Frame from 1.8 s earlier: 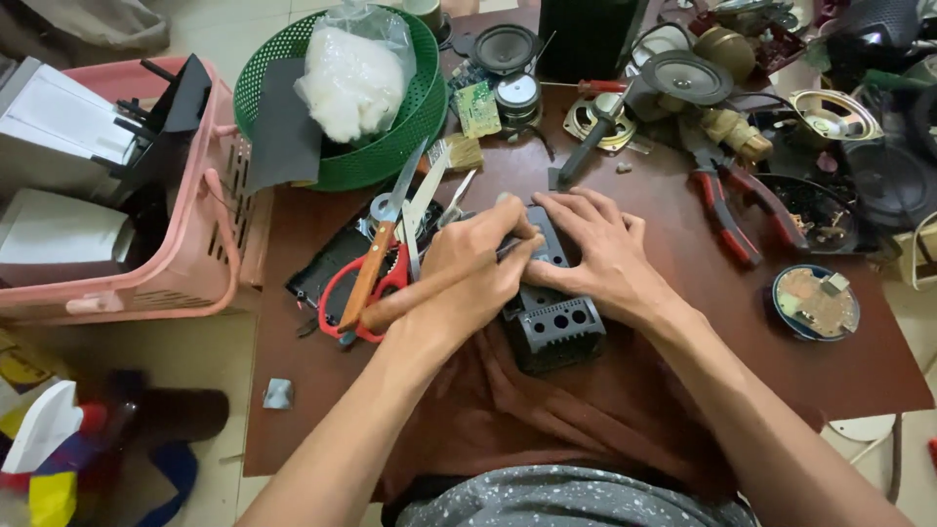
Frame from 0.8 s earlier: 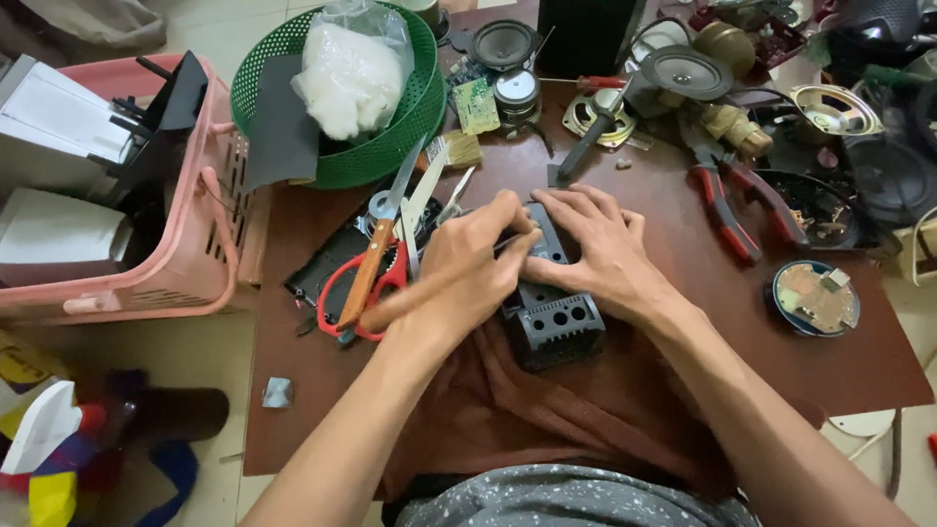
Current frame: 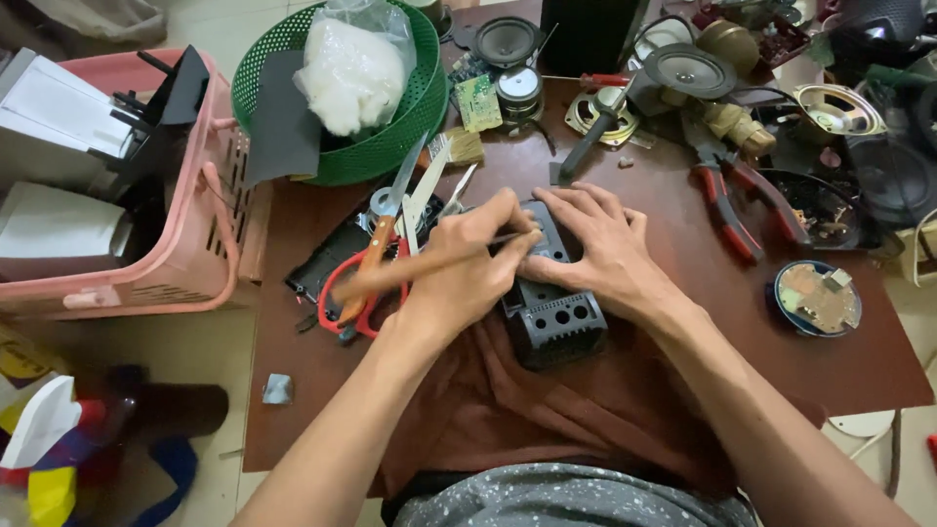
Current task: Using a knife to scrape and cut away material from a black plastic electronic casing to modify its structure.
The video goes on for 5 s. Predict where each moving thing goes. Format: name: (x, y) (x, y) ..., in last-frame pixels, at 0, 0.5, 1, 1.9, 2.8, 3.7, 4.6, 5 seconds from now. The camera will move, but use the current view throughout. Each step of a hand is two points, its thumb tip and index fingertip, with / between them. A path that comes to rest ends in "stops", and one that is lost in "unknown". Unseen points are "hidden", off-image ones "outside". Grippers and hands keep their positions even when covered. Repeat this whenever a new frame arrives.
long wooden-handled knife: (432, 262) (434, 266) (423, 252) (428, 259) (428, 252) (432, 264) (427, 251) (429, 235)

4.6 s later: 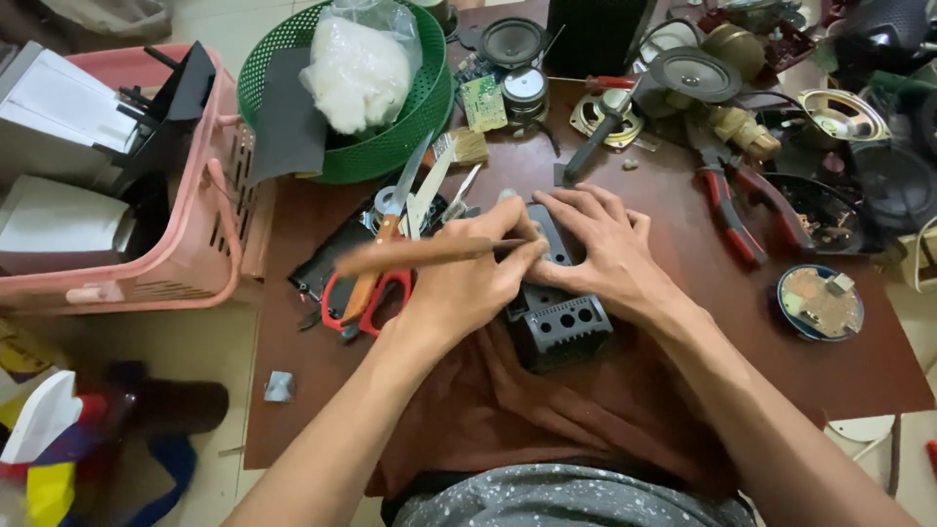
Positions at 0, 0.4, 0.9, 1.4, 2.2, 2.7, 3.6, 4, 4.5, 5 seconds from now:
long wooden-handled knife: (432, 250) (434, 234) (441, 256) (435, 272) (396, 322) (393, 303) (375, 300) (351, 308) (351, 316) (354, 324)
black plastic casing: (555, 290) (555, 290) (555, 290) (555, 290) (542, 292) (544, 298) (542, 298) (574, 272) (565, 221) (587, 236)
left hand: (546, 246)/(536, 248) (538, 236)/(530, 235) (538, 237)/(531, 235) (527, 235)/(522, 229) (486, 244)/(479, 251) (509, 255)/(497, 258) (499, 250)/(491, 252) (472, 235)/(466, 240) (471, 241)/(467, 249) (472, 231)/(473, 238)
right hand: (527, 268)/(534, 197) (523, 267)/(536, 196) (523, 268)/(535, 195) (519, 269)/(535, 197) (522, 251)/(534, 198) (554, 232)/(535, 204) (558, 230)/(557, 191) (613, 183)/(608, 178) (623, 151)/(629, 185) (661, 138)/(621, 146)

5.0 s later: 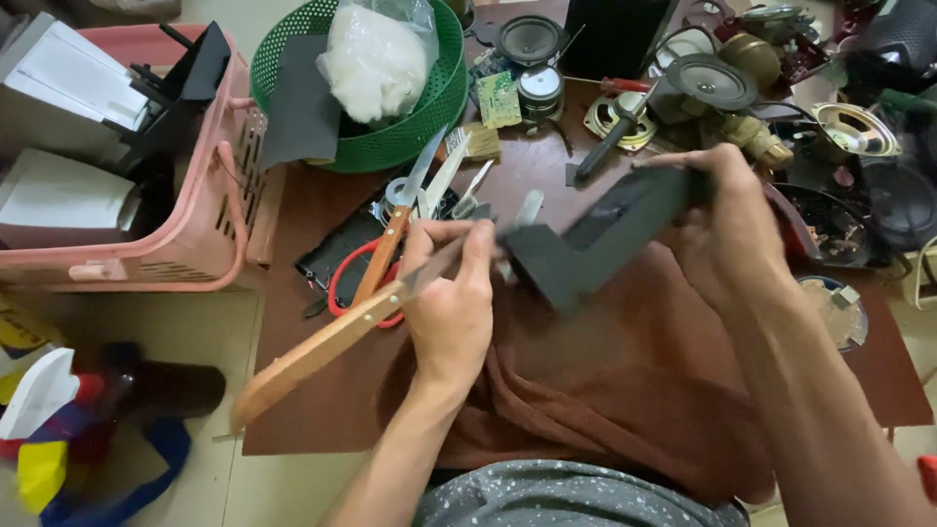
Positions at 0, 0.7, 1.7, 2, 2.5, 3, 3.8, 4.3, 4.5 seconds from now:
long wooden-handled knife: (366, 315) (395, 305) (425, 219) (429, 236) (444, 309) (502, 345) (495, 343) (497, 329) (503, 333)
black plastic casing: (600, 237) (538, 209) (584, 218) (600, 243) (603, 246) (612, 225) stops
left hand: (487, 227)/(487, 233) (498, 229)/(490, 233) (538, 200)/(534, 194) (548, 210)/(540, 205) (539, 240)/(537, 237) (555, 247)/(554, 248) (565, 258)/(563, 254) stops
right hand: (680, 142)/(638, 148) (520, 312)/(548, 326) (541, 298)/(564, 240) (592, 282)/(598, 274) (618, 238)/(670, 224) (601, 219)/(724, 156) (613, 213)/(707, 155) stops

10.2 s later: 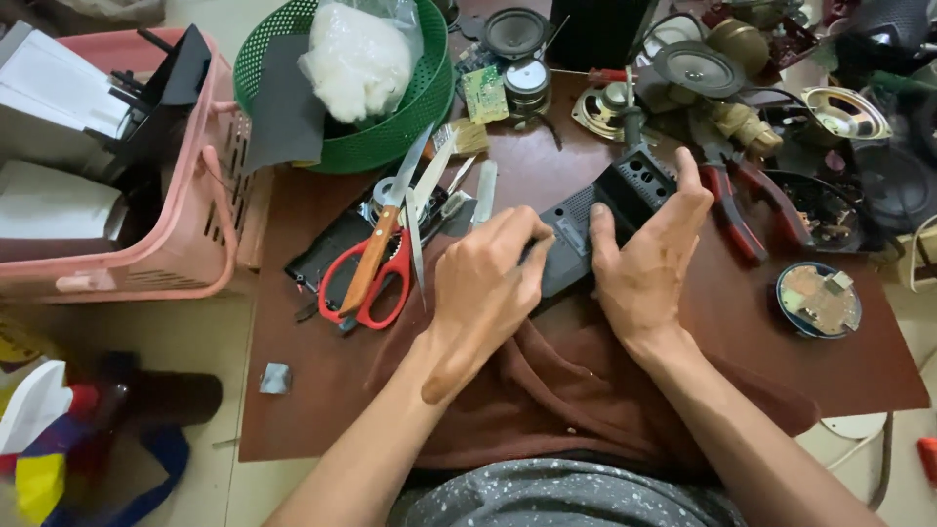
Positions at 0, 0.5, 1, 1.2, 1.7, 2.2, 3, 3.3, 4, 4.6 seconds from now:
long wooden-handled knife: (485, 318) (476, 310) (473, 310) (471, 315) (462, 303) (466, 307) (474, 318) (468, 312) (471, 316) (460, 311)

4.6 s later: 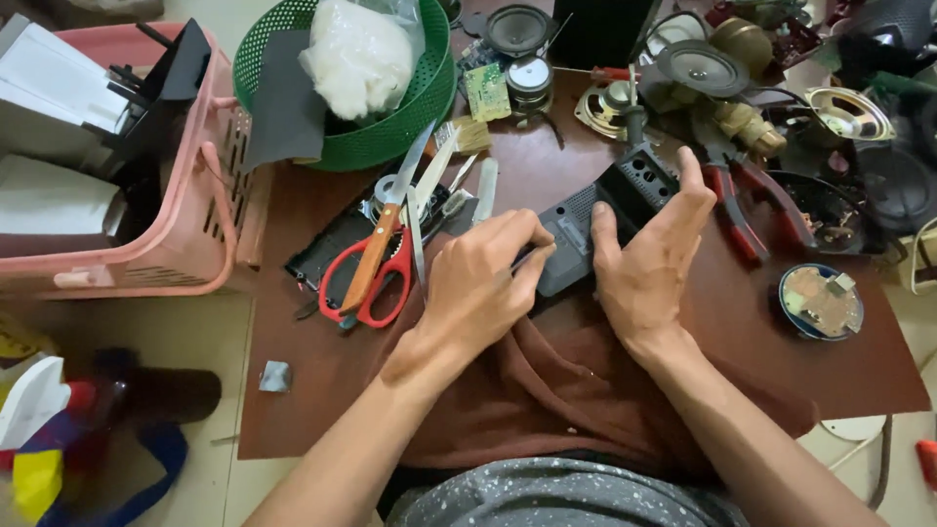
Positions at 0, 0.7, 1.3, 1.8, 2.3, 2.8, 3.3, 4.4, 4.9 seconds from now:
long wooden-handled knife: (463, 310) (478, 338) (443, 299) (442, 294) (470, 305) (454, 287) (474, 310) (483, 313) (487, 306)
black plastic casing: (600, 221) (602, 222) (600, 223) (584, 237) (578, 238) stops
left hand: (547, 250)/(545, 249) (555, 261)/(549, 257) (542, 239)/(538, 240) (526, 232)/(519, 233) (536, 236)/(534, 228) (526, 228)/(520, 226) (530, 238)/(526, 229) (529, 236)/(525, 233) (531, 230)/(525, 227)
right hand: (606, 205)/(687, 144) (606, 206)/(688, 145) (610, 208)/(705, 154) (587, 288)/(698, 196) (570, 293)/(635, 233) stops

